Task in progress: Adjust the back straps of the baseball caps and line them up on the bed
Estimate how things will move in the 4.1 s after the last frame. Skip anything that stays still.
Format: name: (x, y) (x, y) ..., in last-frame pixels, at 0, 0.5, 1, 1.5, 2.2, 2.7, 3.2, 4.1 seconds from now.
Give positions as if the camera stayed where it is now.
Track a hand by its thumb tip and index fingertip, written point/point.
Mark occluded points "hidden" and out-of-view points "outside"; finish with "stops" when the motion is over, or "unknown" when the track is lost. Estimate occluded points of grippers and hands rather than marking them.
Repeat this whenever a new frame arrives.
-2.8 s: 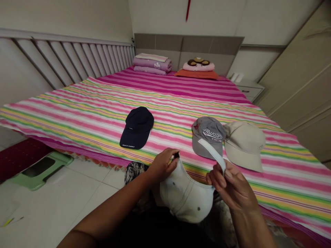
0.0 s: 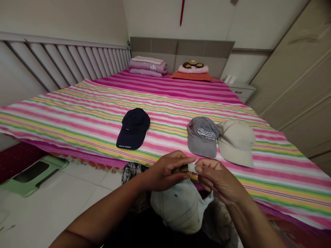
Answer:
pale blue-white cap with polo logo: (178, 205) (178, 203) (178, 204) (179, 201) (177, 200) (177, 197) (182, 190) (183, 189)
left hand: (190, 177)/(203, 159) (190, 174)/(199, 150) (190, 172)/(192, 146) (188, 166)/(186, 161) (186, 165)/(185, 161) (189, 160)/(189, 157) (203, 150)/(202, 143) (189, 150)/(187, 153)
right hand: (194, 166)/(197, 174) (194, 166)/(196, 174) (191, 164)/(189, 171) (191, 164)/(193, 171) (187, 162)/(189, 169) (190, 158)/(192, 166) (204, 148)/(206, 151) (193, 149)/(196, 153)

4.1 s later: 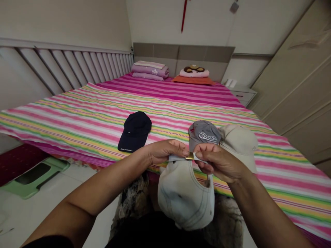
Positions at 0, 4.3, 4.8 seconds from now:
pale blue-white cap with polo logo: (186, 195) hidden (181, 175)

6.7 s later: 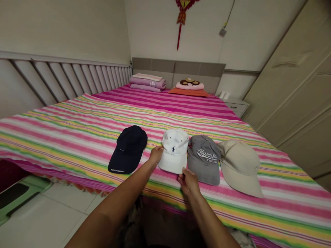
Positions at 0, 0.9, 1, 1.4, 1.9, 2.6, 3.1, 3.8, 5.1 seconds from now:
navy baseball cap: (129, 149) (129, 149) (129, 149) (129, 149) (129, 148) (172, 155) (185, 196) (187, 217) (178, 245)
left hand: (165, 149)/(165, 148) (172, 162)/(167, 153) (171, 163)/(166, 154) (134, 172)/(135, 174) (120, 167)/(116, 171) (149, 206)/(152, 194) (146, 184)/(159, 184) (153, 182)/(160, 184) (178, 201)/(179, 199)
right hand: (181, 165)/(184, 169) (178, 177)/(184, 173) (178, 178)/(184, 175) (175, 193)/(176, 197) (172, 199)/(173, 204) (199, 187)/(179, 168) (207, 191)/(194, 174) (223, 221)/(212, 200) (208, 207)/(203, 211)

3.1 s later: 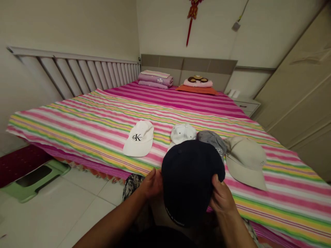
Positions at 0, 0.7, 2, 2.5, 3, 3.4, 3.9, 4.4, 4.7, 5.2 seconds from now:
navy baseball cap: (191, 180) (193, 197) (186, 215) (181, 222) (180, 217) (184, 214) (182, 214) (181, 214) (180, 215) (180, 217)
left hand: (157, 168)/(169, 168) (165, 164)/(171, 166) (188, 179)/(188, 178) (191, 183)/(189, 179) (186, 178)/(185, 173) (182, 171)/(183, 171) (183, 173)/(183, 171) (183, 176)/(183, 173) (185, 178)/(184, 174) (187, 181)/(185, 176)
right hand: (213, 173)/(202, 161) (226, 198)/(217, 183) (214, 184)/(209, 188) (192, 180)/(195, 188) (198, 174)/(196, 184) (200, 175)/(205, 191) (195, 174)/(199, 190) (192, 176)/(194, 188) (188, 178)/(189, 187) (191, 182)/(196, 182)

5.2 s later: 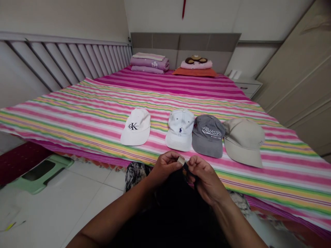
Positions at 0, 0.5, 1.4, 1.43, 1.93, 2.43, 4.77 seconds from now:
navy baseball cap: (178, 197) (178, 198) (179, 199) (179, 199) (179, 202) (180, 203) (182, 172)
left hand: (184, 164)/(182, 160) (182, 165)/(182, 162) (178, 159)/(181, 166) (178, 159)/(181, 165) (182, 167)/(181, 165) (180, 169)/(180, 164) (161, 149)/(166, 156)
right hand: (188, 165)/(193, 165) (188, 162)/(192, 164) (188, 161)/(187, 168) (187, 162)/(186, 171) (185, 168)/(188, 176) (187, 169)/(190, 167) (208, 157)/(203, 152)

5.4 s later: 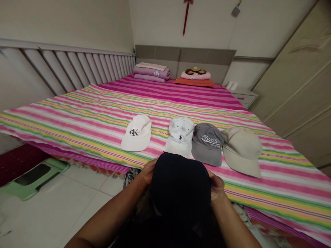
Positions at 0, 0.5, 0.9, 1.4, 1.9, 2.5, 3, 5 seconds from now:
navy baseball cap: (181, 186) (175, 187) (164, 183) (156, 174) (157, 156) (154, 119) (153, 130) (155, 131)
white cap with CK logo: (137, 133) (137, 133) (137, 133) (137, 133) (137, 133) (109, 133) (109, 136) (186, 181)
left hand: (163, 160)/(166, 162) (158, 159)/(164, 158) (149, 158)/(153, 159) (141, 152)/(145, 150) (133, 151)/(134, 151) (108, 151)/(103, 146) (106, 156)/(101, 148) (157, 155)/(172, 156)
right hand: (214, 180)/(193, 169) (207, 176)/(193, 172) (192, 188)/(184, 182) (174, 192)/(169, 183) (174, 167)/(170, 157) (161, 127)/(163, 123) (160, 137)/(158, 137) (215, 171)/(206, 171)

